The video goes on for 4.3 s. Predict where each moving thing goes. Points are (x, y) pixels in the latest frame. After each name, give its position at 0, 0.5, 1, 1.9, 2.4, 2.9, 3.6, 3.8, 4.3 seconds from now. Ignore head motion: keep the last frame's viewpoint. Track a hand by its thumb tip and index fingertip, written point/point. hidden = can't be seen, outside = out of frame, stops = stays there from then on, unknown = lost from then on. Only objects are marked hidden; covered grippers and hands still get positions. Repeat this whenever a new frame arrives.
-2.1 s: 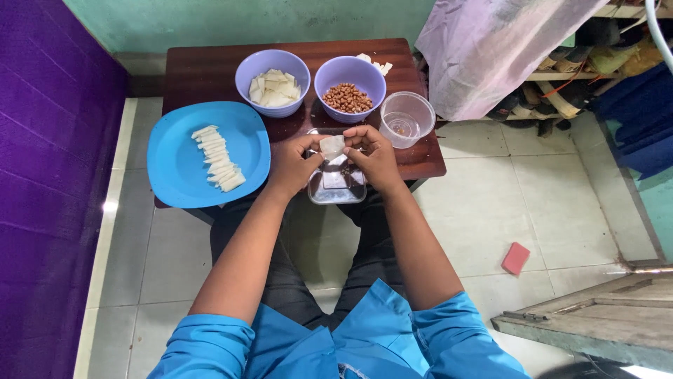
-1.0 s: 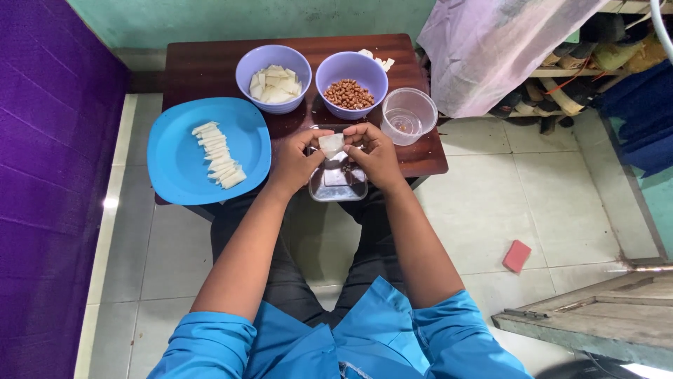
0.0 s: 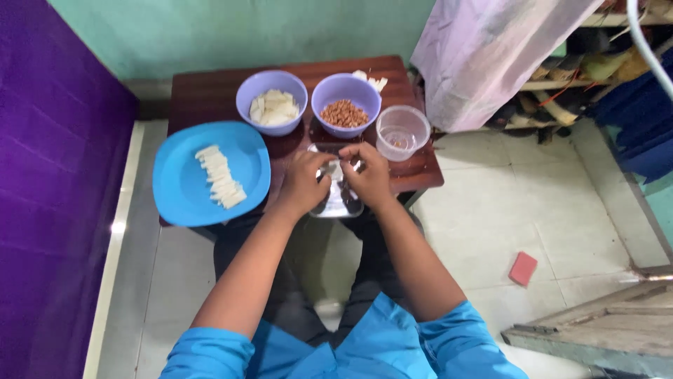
left hand: (328, 178)/(335, 159) (343, 118)/(345, 113) (341, 107)/(340, 107) (338, 164)/(337, 149) (330, 166)/(329, 150) (328, 166)/(327, 155) (330, 165)/(335, 143) (331, 168)/(332, 142) (320, 169)/(332, 160)
right hand: (341, 164)/(341, 154) (366, 124)/(363, 121) (359, 115)/(364, 106) (347, 149)/(346, 139) (350, 154)/(347, 149) (346, 157)/(346, 152) (345, 145)/(344, 141) (343, 148)/(342, 145) (342, 149)/(343, 146)

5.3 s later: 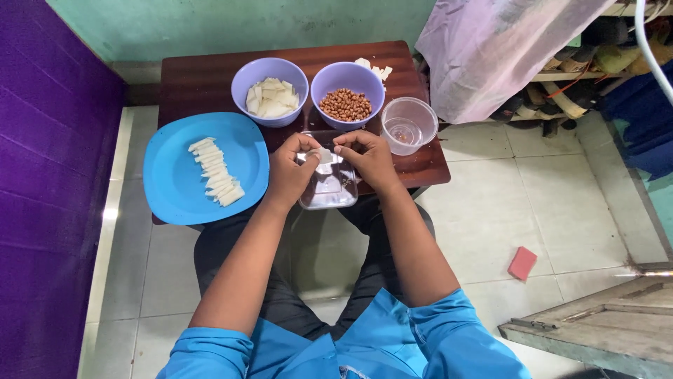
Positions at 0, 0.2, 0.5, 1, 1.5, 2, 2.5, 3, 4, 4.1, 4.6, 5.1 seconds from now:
left hand: (316, 158)/(317, 152) (318, 157)/(318, 148) (316, 158)/(318, 148) (316, 159)/(319, 149) (315, 160)/(322, 153) (321, 156)/(323, 151) (323, 156)/(323, 150) (323, 157)/(326, 150) (326, 158)/(328, 150) (326, 159)/(328, 150) (323, 151)/(328, 158) (324, 156)/(328, 162)

